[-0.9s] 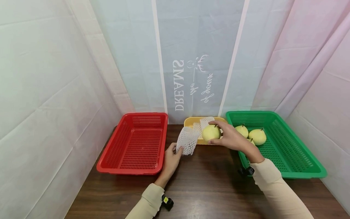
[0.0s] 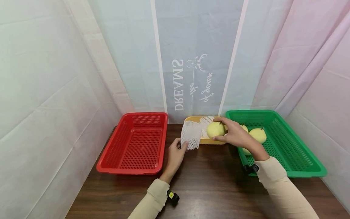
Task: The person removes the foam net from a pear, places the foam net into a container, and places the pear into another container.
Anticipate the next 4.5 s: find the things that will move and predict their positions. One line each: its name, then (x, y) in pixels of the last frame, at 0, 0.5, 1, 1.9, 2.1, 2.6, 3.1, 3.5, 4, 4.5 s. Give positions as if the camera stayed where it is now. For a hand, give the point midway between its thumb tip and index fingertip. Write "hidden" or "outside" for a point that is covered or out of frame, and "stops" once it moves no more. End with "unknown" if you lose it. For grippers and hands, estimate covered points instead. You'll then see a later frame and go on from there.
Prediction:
yellow-green pear: (215, 130) (219, 128) (223, 127) (233, 126) (235, 126) (241, 126) (245, 127) (249, 128) (254, 128) (257, 131)
white foam net: (191, 135) (192, 132) (192, 129) (197, 126) (198, 125) (197, 124) (199, 122) stops
left hand: (190, 143) (191, 140) (192, 137) (196, 133) (197, 133) (198, 131) (199, 128) stops
right hand: (216, 130) (220, 128) (224, 126) (234, 125) (237, 125) (242, 124) (247, 125) (252, 126) (257, 125) (260, 129)

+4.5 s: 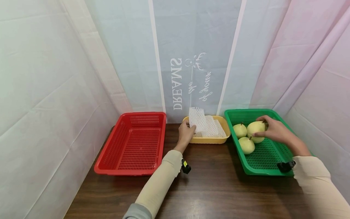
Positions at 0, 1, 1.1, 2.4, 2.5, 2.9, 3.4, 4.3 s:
yellow-green pear: (256, 130) (261, 138) (261, 139) (263, 142) (263, 142) (262, 142) stops
left hand: (196, 125) (199, 128) (199, 128) (205, 130) (205, 130) (205, 131) (207, 133) (207, 134)
right hand: (259, 128) (264, 138) (265, 138) (266, 142) stops

